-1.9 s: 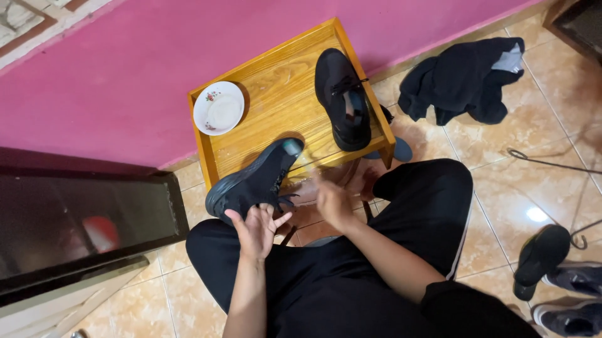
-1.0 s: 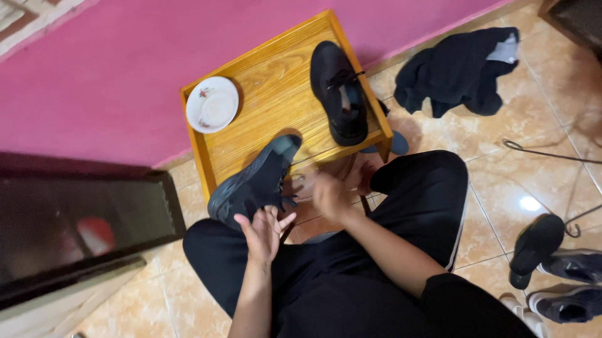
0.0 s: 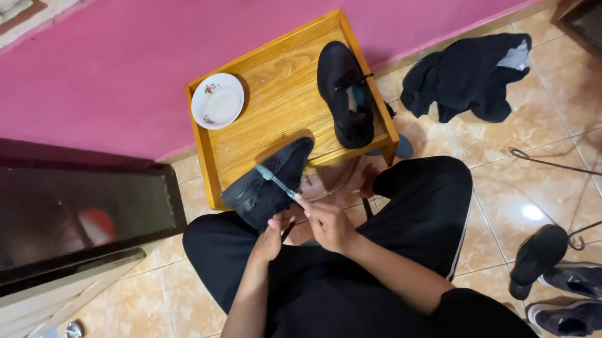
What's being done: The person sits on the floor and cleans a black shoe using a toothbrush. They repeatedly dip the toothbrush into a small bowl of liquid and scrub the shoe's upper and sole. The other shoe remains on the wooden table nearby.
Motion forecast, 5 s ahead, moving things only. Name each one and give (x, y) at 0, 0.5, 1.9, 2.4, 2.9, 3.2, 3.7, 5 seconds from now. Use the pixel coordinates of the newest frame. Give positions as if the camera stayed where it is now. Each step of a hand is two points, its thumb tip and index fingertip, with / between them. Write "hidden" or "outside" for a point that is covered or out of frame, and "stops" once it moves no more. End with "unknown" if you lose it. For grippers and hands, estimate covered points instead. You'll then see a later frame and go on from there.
black lace-up shoe: (268, 185) (266, 180) (267, 181) (266, 182) (261, 179) (259, 176) (254, 177) (245, 182)
teal toothbrush: (289, 191) (280, 194) (286, 189) (289, 193) (290, 196) (281, 202) (281, 192) (224, 100)
left hand: (270, 212)/(291, 210) (255, 215)/(288, 203) (259, 207)/(292, 201) (256, 211)/(289, 202) (246, 213)/(270, 189) (235, 213)/(267, 185) (228, 212)/(259, 198) (225, 206)/(262, 175)
right hand: (322, 194)/(315, 190) (306, 208)/(294, 197) (308, 198)/(302, 200) (312, 201)/(312, 211) (308, 203)/(312, 212) (302, 208)/(302, 212) (301, 192)/(297, 195) (241, 115)/(234, 105)

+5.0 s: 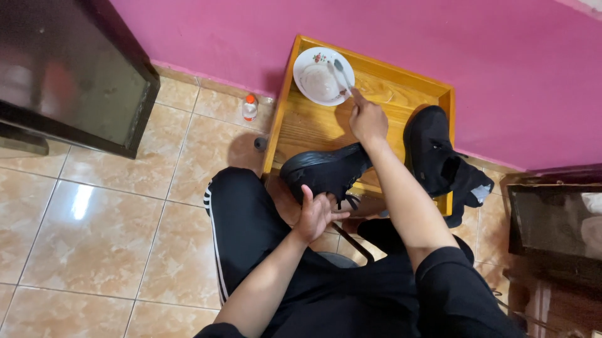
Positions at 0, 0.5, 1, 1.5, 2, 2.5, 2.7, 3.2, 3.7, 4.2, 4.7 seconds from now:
black lace-up shoe: (327, 172) (326, 175) (337, 169) (332, 170) (336, 174) (348, 175) (342, 172) (344, 163) (364, 167) (335, 161) (340, 165)
teal toothbrush: (348, 84) (350, 113) (351, 200) (352, 199) (369, 197) (392, 181) (383, 182) (380, 177) (367, 188) (334, 199) (348, 202)
left hand: (301, 183)/(338, 173) (300, 184)/(341, 176) (305, 188)/(345, 184) (287, 192)/(320, 199) (290, 192)/(326, 194) (298, 190)/(327, 209) (288, 183)/(313, 202) (296, 140)/(307, 154) (337, 180)/(326, 132) (309, 189)/(281, 143) (322, 199)/(297, 149)
right hand: (355, 109)/(350, 95) (360, 136)/(354, 117) (369, 227)/(363, 209) (369, 221)/(364, 207) (377, 218)/(372, 209) (384, 207)/(384, 197) (380, 208)/(379, 195) (377, 203)/(378, 183) (366, 215)/(363, 200) (348, 224)/(344, 218) (354, 225)/(354, 205)

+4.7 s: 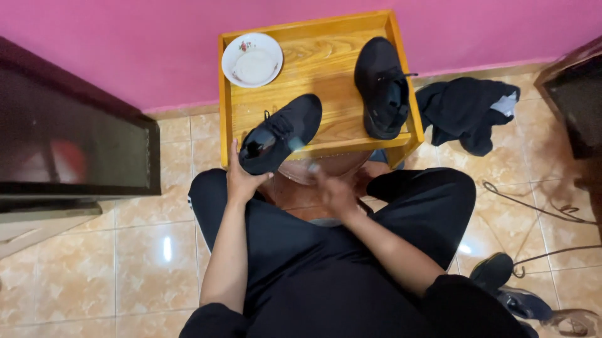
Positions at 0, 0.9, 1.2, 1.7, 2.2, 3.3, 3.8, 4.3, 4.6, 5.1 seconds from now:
teal toothbrush: (312, 166) (313, 160) (305, 175) (309, 183) (319, 145) (321, 149) (308, 180) (322, 150) (317, 156) (314, 146)
left hand: (273, 171)/(232, 135) (259, 167)/(268, 150) (258, 168)/(270, 153) (254, 168)/(267, 151) (255, 165)/(265, 150) stops
right hand: (328, 186)/(317, 167) (328, 182)/(319, 173) (321, 185)/(315, 182) (325, 187)/(312, 177) (339, 165)/(323, 154) (338, 168)/(326, 154) (321, 180)/(313, 176) (340, 166)/(329, 159) (329, 163)/(317, 164) (339, 155)/(323, 146)

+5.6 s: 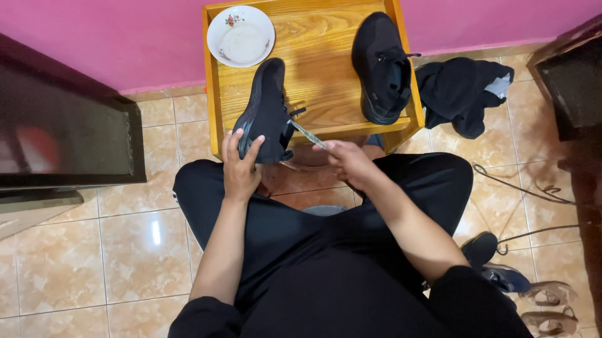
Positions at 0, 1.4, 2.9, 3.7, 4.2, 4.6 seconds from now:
teal toothbrush: (315, 140) (319, 140) (321, 137) (319, 117) (307, 119) (304, 114)
left hand: (255, 153)/(262, 137) (254, 152)/(265, 136) (273, 157)/(271, 137) (270, 152)/(260, 132) stops
right hand: (325, 145)/(314, 147) (334, 155)/(323, 147) (336, 128)/(324, 131) (319, 114)/(311, 121) (315, 108)/(305, 120) (308, 108)/(299, 111)

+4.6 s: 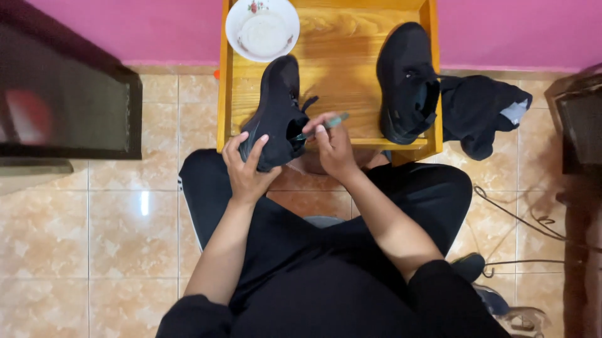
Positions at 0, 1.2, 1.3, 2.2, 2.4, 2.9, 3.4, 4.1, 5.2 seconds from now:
black lace-up shoe: (277, 115) (280, 112) (281, 119) (284, 120) (286, 125) (290, 123) (287, 124) (295, 124) (305, 136)
teal toothbrush: (321, 128) (322, 132) (316, 139) (311, 145) (310, 149) (319, 146) (306, 157) (313, 153) (365, 130)
left hand: (275, 159)/(265, 137) (280, 163)/(271, 138) (279, 162)/(272, 138) (281, 166)/(273, 141) (282, 167)/(275, 141) (286, 164)/(282, 143) (283, 163)/(277, 139) (288, 169)/(292, 151) (289, 170)/(304, 162)
right hand: (326, 122)/(316, 124) (317, 139)/(318, 129) (312, 139)/(312, 131) (314, 135)/(304, 131) (319, 145)/(305, 139) (323, 139)/(306, 133) (314, 162)/(302, 161) (315, 144)/(304, 144) (382, 144)/(382, 145)

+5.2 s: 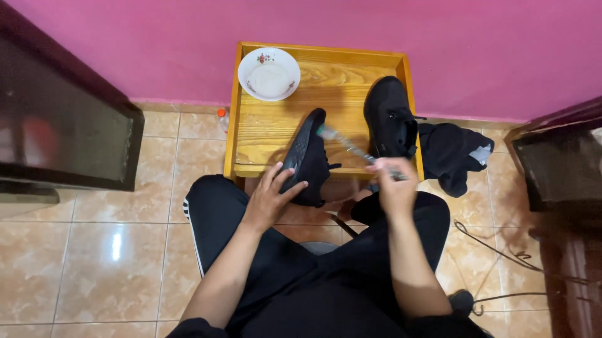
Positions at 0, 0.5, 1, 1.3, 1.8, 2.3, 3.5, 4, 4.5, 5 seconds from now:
black lace-up shoe: (307, 160) (307, 159) (299, 157) (296, 158) (291, 159) (294, 158) stops
teal toothbrush: (360, 153) (338, 162) (306, 88) (296, 83) (290, 85) (324, 160) (321, 154) (327, 151) (314, 170) (313, 172)
left hand: (291, 191)/(306, 183) (290, 190)/(304, 184) (281, 192)/(296, 178) (285, 185)/(294, 175) (280, 184)/(293, 174) (277, 184)/(293, 176) (272, 190)/(291, 180) (273, 190)/(292, 179) stops
right hand: (375, 165)/(375, 166) (346, 173)/(348, 171) (319, 98)/(317, 91) (302, 88)/(300, 82) (301, 97)/(298, 90) (349, 180)/(339, 170) (339, 175)/(328, 168) (343, 175)/(333, 169) (334, 184)/(324, 179) (337, 189)/(329, 188)

